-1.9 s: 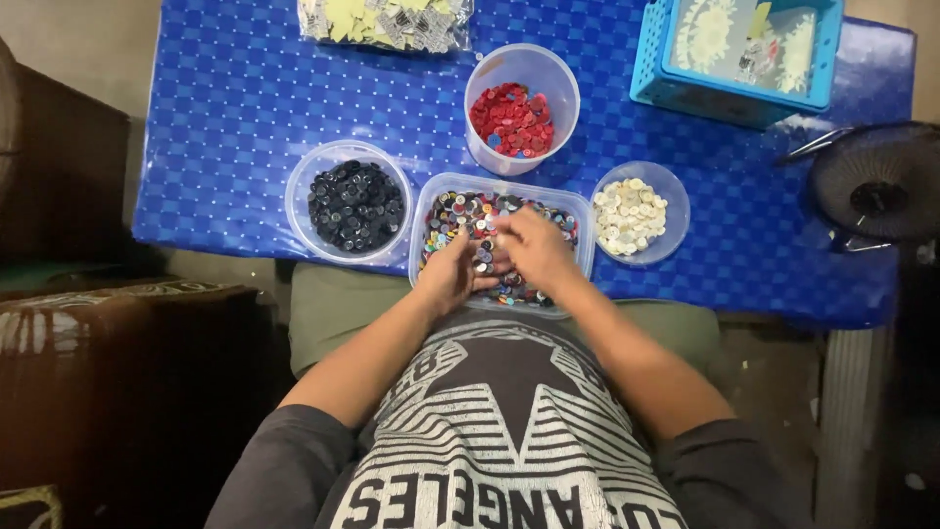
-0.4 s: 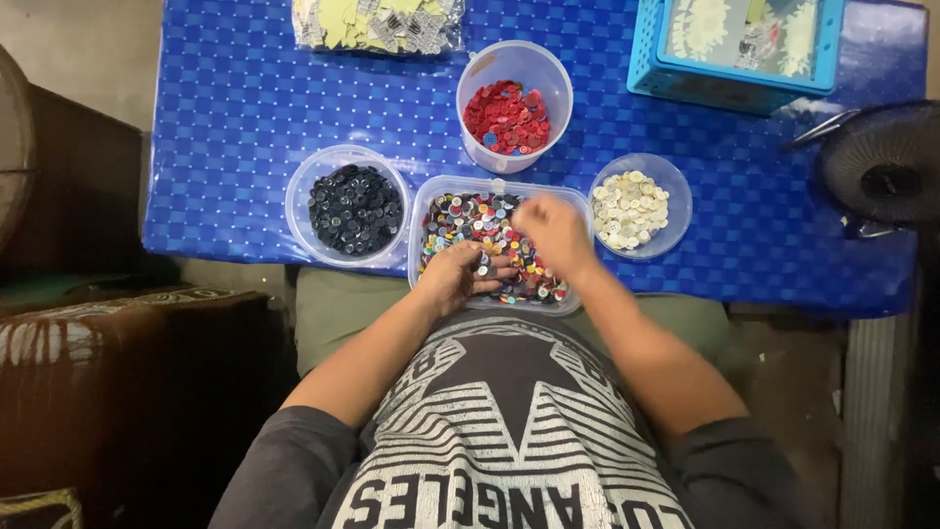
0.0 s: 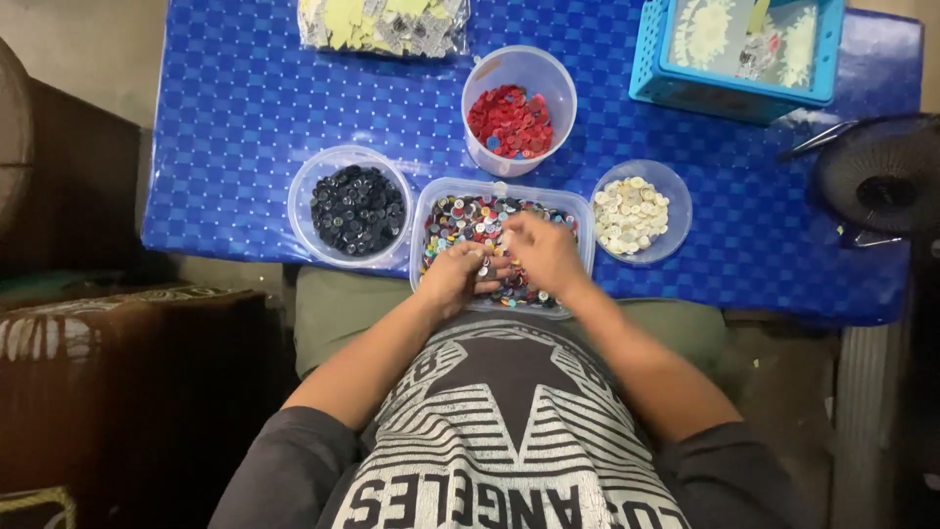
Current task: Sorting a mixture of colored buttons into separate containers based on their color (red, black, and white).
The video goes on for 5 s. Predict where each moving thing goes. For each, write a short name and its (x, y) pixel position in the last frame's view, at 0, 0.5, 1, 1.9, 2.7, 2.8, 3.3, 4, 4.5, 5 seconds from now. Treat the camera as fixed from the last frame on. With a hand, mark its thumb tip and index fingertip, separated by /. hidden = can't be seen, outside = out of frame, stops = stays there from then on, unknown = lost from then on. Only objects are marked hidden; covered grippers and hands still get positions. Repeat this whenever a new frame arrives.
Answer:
white button: (483, 272) (486, 275) (499, 261) (501, 264) (641, 218) hidden hidden hidden hidden hidden
left hand: (485, 251)/(491, 249) (483, 252)/(494, 247) (496, 260)/(496, 263) (472, 228)/(506, 243) (492, 265)/(502, 249) (483, 262)/(498, 246) (469, 224)/(506, 239) (492, 265)/(488, 247) (478, 236)/(496, 252) (468, 231)/(503, 256)
right hand: (505, 240)/(500, 228) (493, 267)/(493, 260) (503, 273)/(508, 275) (502, 266)/(499, 263) (639, 225)/(644, 212) (638, 233)/(641, 220) (504, 262)/(501, 247) (531, 237)/(531, 248) (503, 263)/(503, 267) (541, 246)/(494, 238)

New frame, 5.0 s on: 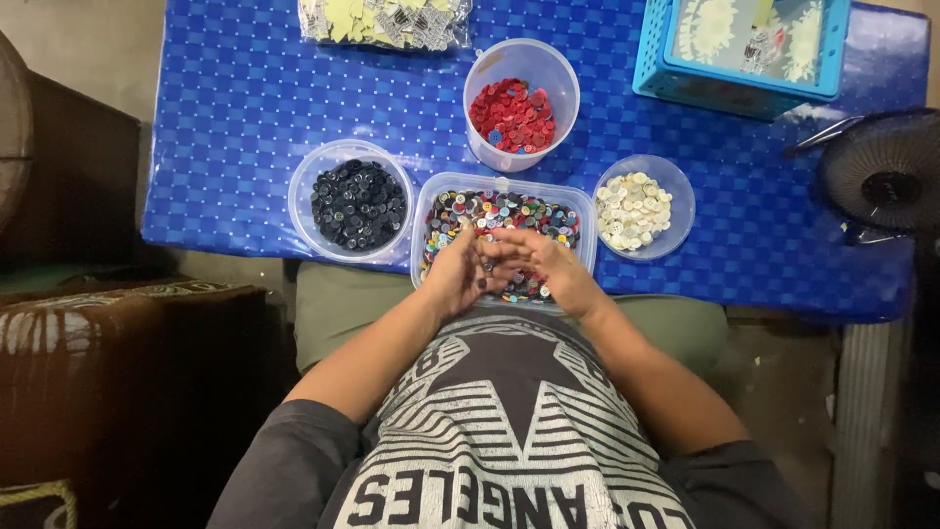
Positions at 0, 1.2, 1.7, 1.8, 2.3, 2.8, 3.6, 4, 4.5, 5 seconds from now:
left hand: (470, 227)/(504, 252) (485, 284)/(470, 243) (473, 241)/(475, 235) (476, 241)/(476, 236) (481, 243)/(475, 241) (454, 205)/(500, 217) (522, 258)/(531, 227) (505, 279)/(502, 227) (498, 271)/(501, 227) (502, 242)/(496, 238)
right hand: (544, 242)/(496, 234) (531, 261)/(535, 239) (523, 271)/(528, 247) (523, 270)/(528, 248) (524, 271)/(526, 249) (523, 270)/(527, 249) (529, 262)/(533, 241) (527, 265)/(536, 233) (518, 261)/(533, 229) (522, 256)/(527, 245)

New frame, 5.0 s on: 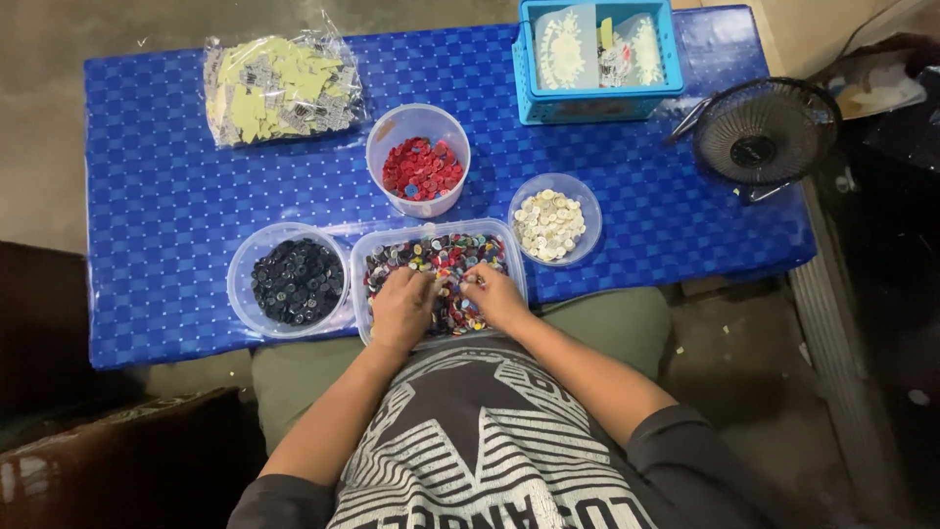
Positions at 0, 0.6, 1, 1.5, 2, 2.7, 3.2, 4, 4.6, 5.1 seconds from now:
left hand: (438, 283)/(431, 281) (438, 258)/(428, 253) (434, 270)/(462, 273) (393, 270)/(450, 270) (390, 271)/(448, 270) (391, 271)/(446, 270) (394, 276)/(448, 275) (389, 277)/(441, 278) (387, 276)/(440, 274) (376, 274)/(434, 271)
right hand: (462, 291)/(464, 280) (458, 286)/(456, 281) (438, 299)/(433, 291) (465, 291)/(456, 283) (460, 292)/(452, 281) (441, 312)/(442, 303) (442, 310)/(447, 307) (467, 241)/(470, 233) (449, 182)/(449, 174) (407, 247)/(398, 226)

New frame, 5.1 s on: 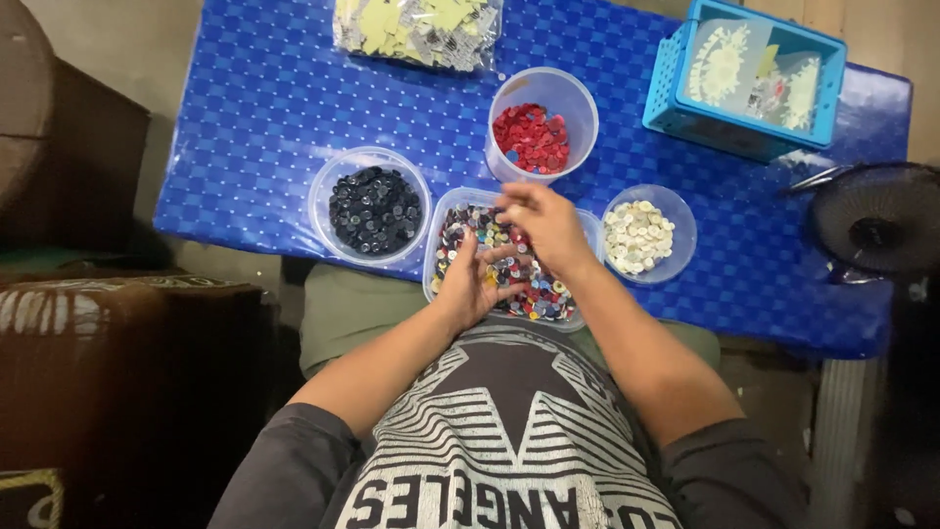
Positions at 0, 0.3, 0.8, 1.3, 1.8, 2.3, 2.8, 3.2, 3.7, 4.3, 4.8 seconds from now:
right hand: (509, 210)/(505, 186) (520, 273)/(512, 267) (518, 273)/(520, 274) (520, 270)/(523, 271) (508, 280)/(519, 280) (456, 239)/(455, 223) (534, 267)/(531, 257) (522, 273)/(518, 264) (531, 270)/(533, 262) (533, 267)/(535, 271) (557, 264)/(549, 257)

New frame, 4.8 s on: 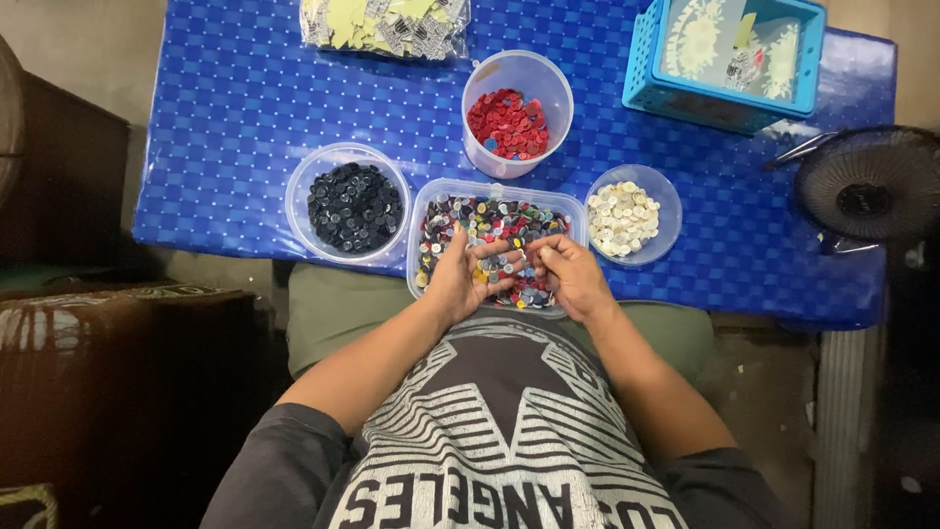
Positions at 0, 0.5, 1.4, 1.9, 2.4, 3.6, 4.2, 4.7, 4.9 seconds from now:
left hand: (454, 225)/(506, 243) (454, 226)/(508, 243) (445, 219)/(494, 232) (448, 227)/(496, 240) (445, 223)/(500, 239) (444, 221)/(504, 236) (455, 223)/(503, 236) (495, 253)/(497, 234) (494, 262)/(498, 244)
right hand: (542, 251)/(534, 244) (542, 219)/(539, 227) (469, 225)/(459, 205) (491, 274)/(500, 269) (520, 236)/(517, 230) (531, 233)/(522, 220) (497, 272)/(497, 263) (521, 254)/(521, 251) (507, 261)/(508, 253)

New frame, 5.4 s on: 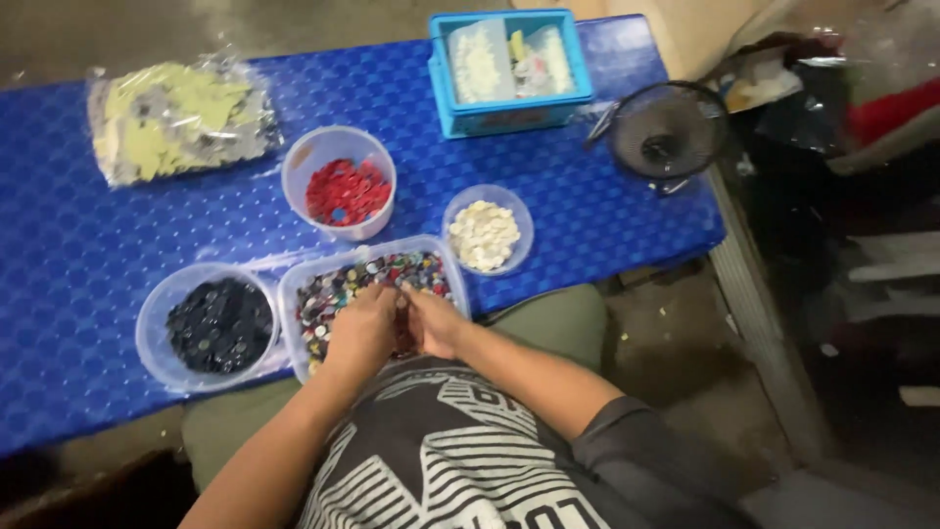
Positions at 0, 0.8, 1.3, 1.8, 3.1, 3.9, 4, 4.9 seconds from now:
left hand: (387, 304)/(393, 305) (377, 305)/(389, 302) (382, 318)/(384, 309) (352, 316)/(356, 306) (355, 314)/(356, 296) (355, 317)/(355, 316) (354, 319)/(357, 316) (359, 327)/(361, 314)
right hand: (390, 285)/(384, 305) (387, 322)/(379, 317) (395, 311)/(388, 305) (409, 308)/(405, 305) (411, 321)/(406, 311) (415, 324)/(406, 317) (415, 322)/(405, 316) (413, 314)/(409, 312)

